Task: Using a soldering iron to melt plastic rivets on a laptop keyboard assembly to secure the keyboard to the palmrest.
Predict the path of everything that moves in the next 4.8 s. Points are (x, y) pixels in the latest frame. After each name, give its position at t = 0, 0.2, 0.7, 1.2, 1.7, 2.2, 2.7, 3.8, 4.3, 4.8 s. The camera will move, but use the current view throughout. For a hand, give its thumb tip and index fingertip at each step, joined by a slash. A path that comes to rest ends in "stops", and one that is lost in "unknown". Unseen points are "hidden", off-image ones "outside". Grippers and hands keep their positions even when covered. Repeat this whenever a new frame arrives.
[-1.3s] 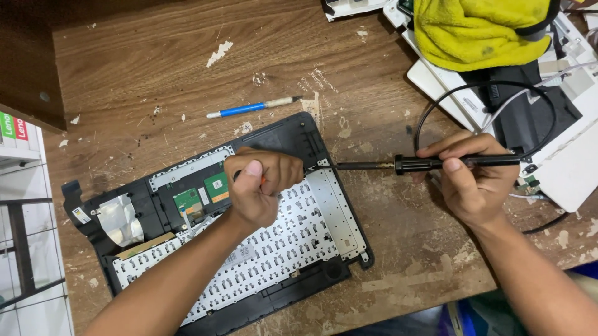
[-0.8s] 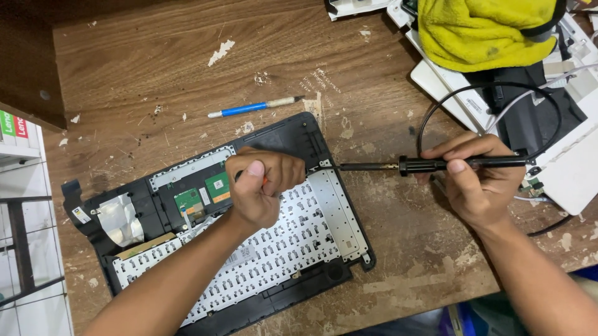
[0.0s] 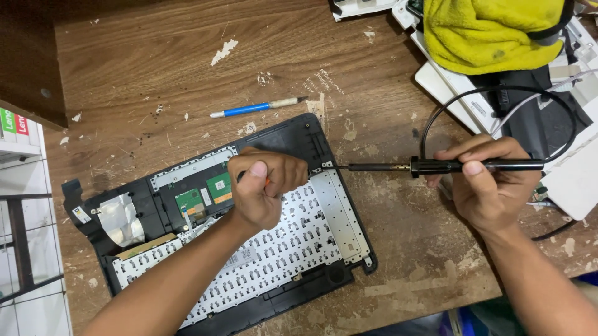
black soldering iron: (437, 167) (435, 167) (430, 167) (435, 168) (444, 165) (457, 140) (422, 140) (450, 155) (431, 169) (428, 169)
right hand: (467, 165)/(466, 163) (464, 165)/(464, 165) (458, 167)/(455, 166) (464, 167)/(463, 164) (477, 163)/(476, 164) (491, 146)/(494, 143) (452, 146)/(452, 142) (484, 156)/(482, 152) (462, 168)/(461, 165) (459, 166)/(456, 163)

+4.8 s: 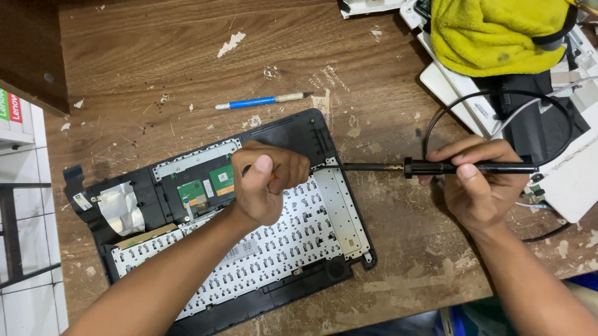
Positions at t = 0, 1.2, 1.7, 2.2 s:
right hand: (462, 166)/(459, 163) (454, 166)/(452, 163) (450, 163)/(447, 161) (449, 155)/(445, 154)

